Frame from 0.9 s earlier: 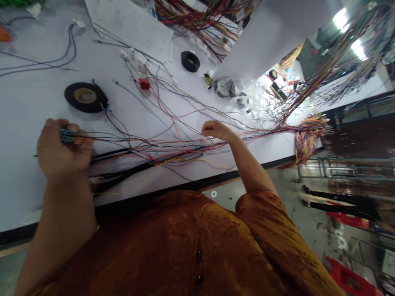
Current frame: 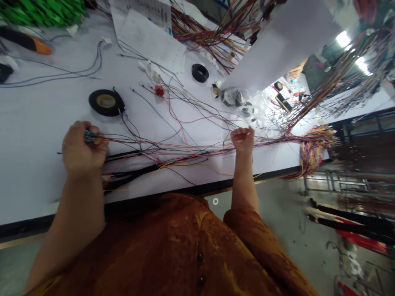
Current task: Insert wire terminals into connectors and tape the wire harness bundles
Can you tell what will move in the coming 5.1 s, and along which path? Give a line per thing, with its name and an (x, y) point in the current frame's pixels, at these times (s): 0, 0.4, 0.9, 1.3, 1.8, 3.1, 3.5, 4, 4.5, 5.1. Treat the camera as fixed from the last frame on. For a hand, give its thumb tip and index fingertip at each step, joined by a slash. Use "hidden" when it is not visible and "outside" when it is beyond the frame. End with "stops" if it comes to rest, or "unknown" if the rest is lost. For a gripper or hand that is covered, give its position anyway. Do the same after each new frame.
light blue connector: (88, 136) (90, 137) (86, 134) (84, 132) (86, 133) (88, 132) (66, 144) (65, 138) (85, 137) (80, 136)
multicolored wire harness: (188, 152) (187, 153) (171, 154) (169, 152) (171, 150) (174, 151) (180, 154) (185, 155) (179, 153) (169, 153)
left hand: (86, 122)/(89, 125) (85, 123)/(89, 125) (75, 116)/(89, 124) (72, 118)/(90, 122) (71, 118)/(93, 126) (93, 123)/(108, 126) (87, 135)/(88, 139) (82, 130)/(84, 126) (75, 122)/(89, 125) (58, 120)/(82, 124)
right hand: (247, 120)/(245, 134) (251, 122)/(246, 126) (93, 124)/(92, 117) (96, 112)/(97, 118) (102, 130)/(108, 137) (107, 132)/(111, 139) (106, 149)/(107, 154) (116, 147)/(113, 144) (171, 102)/(169, 97) (155, 94)/(153, 82)

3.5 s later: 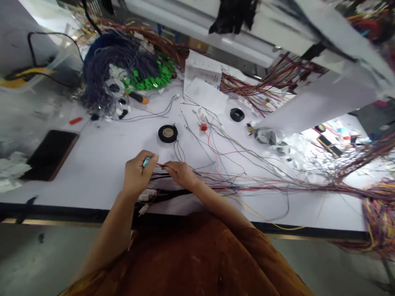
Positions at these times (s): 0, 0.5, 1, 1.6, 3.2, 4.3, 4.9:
light blue connector: (146, 162) (147, 158) (155, 158) (152, 157) (154, 155) (151, 158) (151, 158)
multicolored wire harness: (216, 184) (219, 186) (214, 182) (206, 181) (207, 179) (213, 186) (215, 189)
left hand: (158, 157)/(156, 160) (156, 153)/(157, 150) (154, 147)/(158, 149) (146, 146)/(154, 148) (149, 145)/(158, 147) (151, 217)/(146, 217) (137, 186)/(132, 180)
right hand: (163, 169)/(161, 171) (169, 167)/(167, 165) (212, 136)/(211, 132) (201, 129)/(201, 121) unknown

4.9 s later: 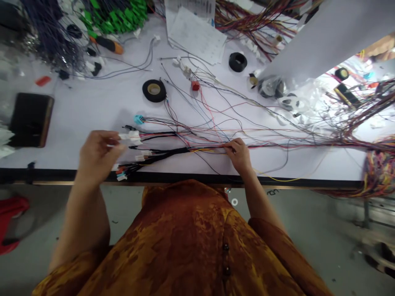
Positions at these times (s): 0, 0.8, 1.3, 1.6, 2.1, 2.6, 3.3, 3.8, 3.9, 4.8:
small white connector: (125, 137) (130, 144) (108, 133) (111, 127) (128, 127) (122, 137) (137, 144) hidden hidden hidden
left hand: (123, 142)/(118, 139) (128, 147)/(131, 143) (104, 132)/(108, 131) (111, 122)/(111, 122) (126, 121)/(127, 121) (112, 129)/(122, 131) (149, 140)/(148, 145) (177, 144)/(183, 138) stops
right hand: (226, 147)/(223, 147) (225, 146)/(224, 145) (213, 146)/(211, 148) (216, 142)/(212, 142) (225, 137)/(220, 135) (214, 145)/(211, 148) (196, 137)/(191, 134) (202, 124)/(195, 124) (200, 124)/(195, 124) (185, 131)/(181, 131)

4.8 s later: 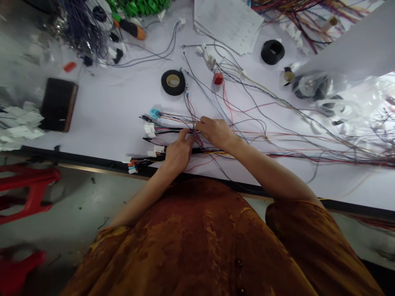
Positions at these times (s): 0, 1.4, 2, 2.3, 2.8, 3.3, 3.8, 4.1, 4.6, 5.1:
small white connector: hidden hidden hidden hidden (188, 129) (171, 130) (171, 128) (172, 129) (174, 130) (178, 131)
multicolored wire harness: (221, 151) (226, 148) (230, 147) (235, 149) (221, 151) (230, 152) (230, 149) stops
left hand: (190, 144)/(195, 137) (188, 142)/(196, 133) (187, 141)/(193, 134) (188, 142)/(196, 133) (185, 136)/(191, 128) (169, 112)/(182, 125) (169, 122)/(176, 122) (170, 122)/(175, 124) (172, 123)/(178, 127) (178, 125)/(181, 128)
right hand: (201, 130)/(196, 129) (198, 133)/(196, 131) (196, 139)/(194, 139) (204, 132)/(202, 132) (206, 131)/(204, 135) (190, 129)/(193, 132) (192, 132)/(192, 135) (190, 133)/(192, 137) (194, 132)/(194, 136) (191, 133)/(193, 139)

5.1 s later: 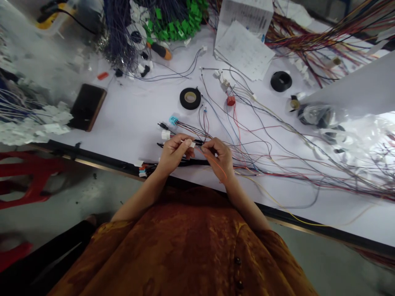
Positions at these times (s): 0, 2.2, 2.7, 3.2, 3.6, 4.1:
small white connector: (192, 145) hidden (180, 133) (182, 133) stops
multicolored wire harness: (237, 166) (248, 163) (235, 163) (236, 161) (237, 161) (240, 161)
right hand: (203, 148)/(204, 153) (296, 157)/(284, 157) (257, 162)/(253, 164) (254, 159)/(251, 162) (257, 165)/(258, 165) (307, 160)/(294, 176)

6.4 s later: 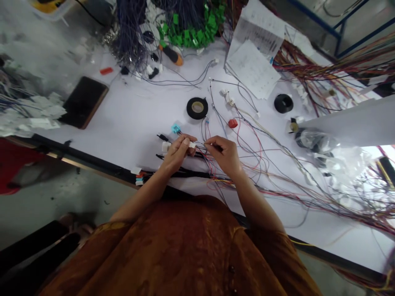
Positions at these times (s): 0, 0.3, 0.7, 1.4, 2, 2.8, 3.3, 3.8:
light blue connector: (177, 128) (177, 128) (177, 128) (177, 128) (177, 128) (174, 131) (184, 132) (181, 128)
small white connector: (192, 145) (191, 145) (194, 147) (195, 150) (194, 150) (176, 119) (181, 114) (186, 118)
multicolored wire harness: (231, 179) (231, 179) (238, 181) (238, 182) (238, 184) (232, 175) (235, 180) (241, 186)
left hand: (189, 138)/(195, 141) (189, 138)/(194, 141) (191, 140)/(196, 144) (196, 144)/(199, 149) (195, 145)/(198, 149) (176, 138)/(178, 129) (189, 118)/(190, 125) (196, 123)/(185, 132)
right hand: (207, 144)/(205, 147) (204, 148)/(202, 152) (203, 148)/(202, 154) (201, 150)/(200, 157) (199, 150)/(199, 159) (196, 129)/(194, 136) (194, 135)/(190, 137) (204, 147)/(200, 154)

